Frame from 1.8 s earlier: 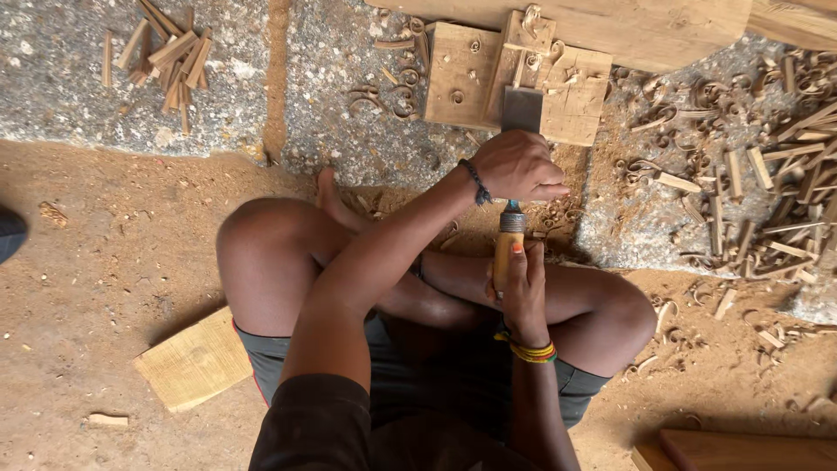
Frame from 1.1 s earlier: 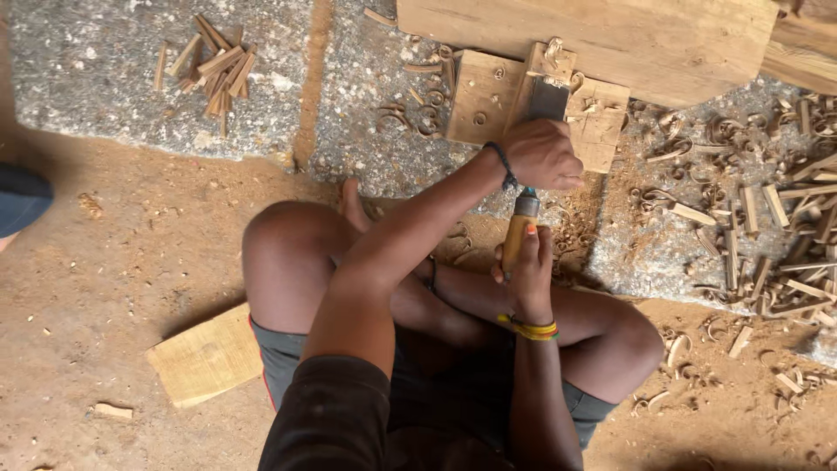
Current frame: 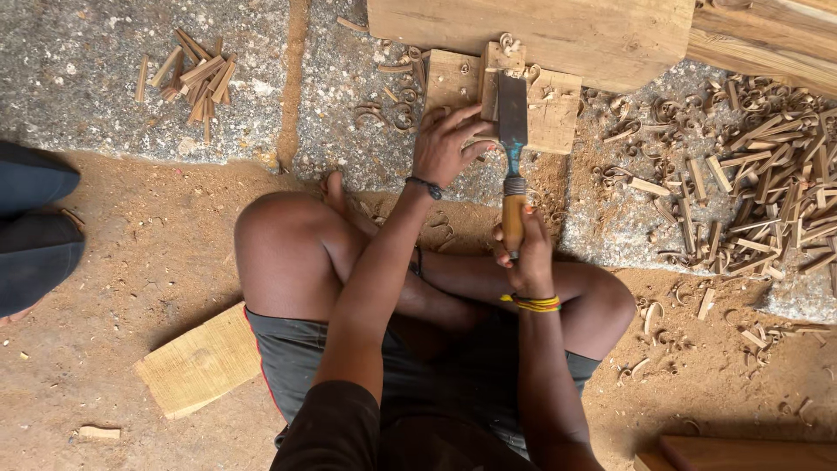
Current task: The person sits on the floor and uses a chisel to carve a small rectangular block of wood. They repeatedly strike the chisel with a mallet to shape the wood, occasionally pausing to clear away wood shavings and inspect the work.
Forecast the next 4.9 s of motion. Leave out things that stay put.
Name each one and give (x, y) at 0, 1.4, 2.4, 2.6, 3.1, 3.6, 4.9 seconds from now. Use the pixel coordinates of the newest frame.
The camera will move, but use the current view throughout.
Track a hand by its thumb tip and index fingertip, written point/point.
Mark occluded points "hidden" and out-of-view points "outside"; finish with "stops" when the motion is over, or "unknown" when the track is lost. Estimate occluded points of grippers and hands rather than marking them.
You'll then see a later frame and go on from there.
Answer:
wide chisel with wooden handle: (514, 164) (545, 203) (509, 197) (506, 188) (513, 175) (580, 183) (591, 254)
thin pale wooden strip: (485, 139) (505, 96) (508, 86) (508, 86) (509, 95) (510, 103) (181, 26)
left hand: (490, 147)/(483, 130) (514, 137)/(507, 89) (558, 189)/(541, 187) (557, 176)/(528, 175) (562, 167)/(527, 160) (529, 137)/(528, 102) (270, 176)/(254, 159)
right hand: (528, 208)/(513, 211) (546, 246)/(536, 249) (512, 237)/(510, 249) (511, 226)/(506, 233) (508, 207)/(500, 212) (570, 234)/(553, 232) (565, 291)/(564, 291)

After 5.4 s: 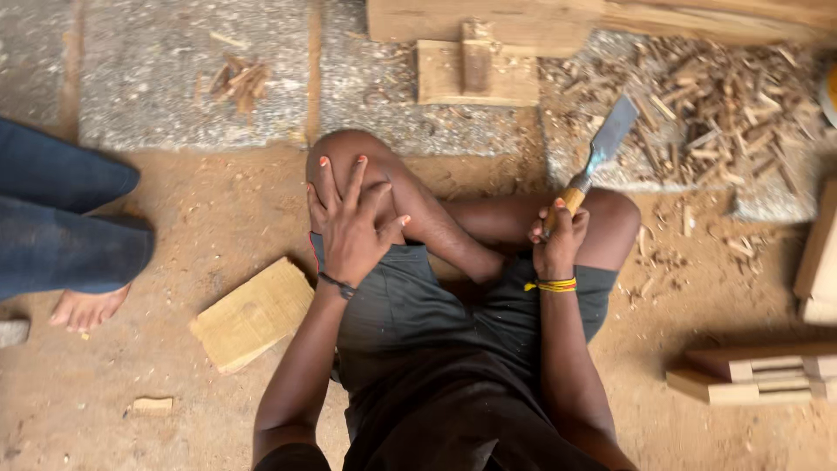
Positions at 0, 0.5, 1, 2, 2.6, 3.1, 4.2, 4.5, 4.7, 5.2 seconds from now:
wide chisel with wooden handle: (591, 165) (632, 163) (628, 133) (614, 171) (640, 153) (648, 158) (640, 152) (616, 133) (602, 120) (579, 110)
thin brown wooden strip: hidden hidden hidden hidden (669, 55) hidden hidden hidden hidden (453, 43)
left hand: (406, 216)/(385, 189) (463, 202)/(446, 173) (501, 139)/(501, 129) (689, 101)/(720, 73) (645, 62)/(661, 48) (645, 61)/(654, 42) (526, 44)/(515, 48) (460, 50)/(446, 56) (461, 50)/(452, 59) (459, 40)/(449, 59)
right hand: (563, 199)/(569, 207) (589, 213)/(600, 217) (585, 192)/(591, 193) (599, 184)/(579, 191) (615, 171)/(599, 173) (621, 175)/(606, 176) (602, 179)/(594, 175) (576, 166)/(576, 162) (565, 160)/(566, 157) (547, 152)/(552, 151)

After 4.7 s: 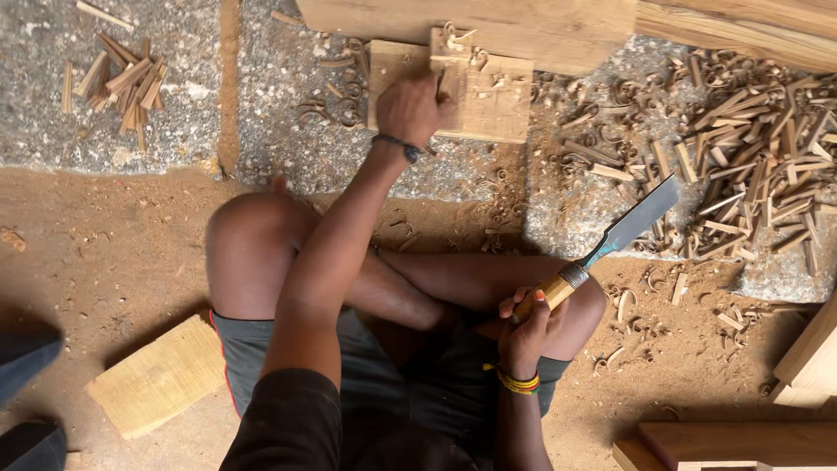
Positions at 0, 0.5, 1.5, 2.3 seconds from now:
wide chisel with wooden handle: (596, 251) (571, 232) (478, 207) (476, 212)
thin brown wooden strip: hidden (434, 79) (445, 97) (439, 94)
left hand: (443, 92)/(431, 100) (443, 73)/(430, 94) (449, 119)/(450, 92) (520, 213)/(526, 160)
right hand: (540, 293)/(544, 285) (520, 279)/(528, 274) (466, 264)/(480, 247) (480, 262)/(491, 232)

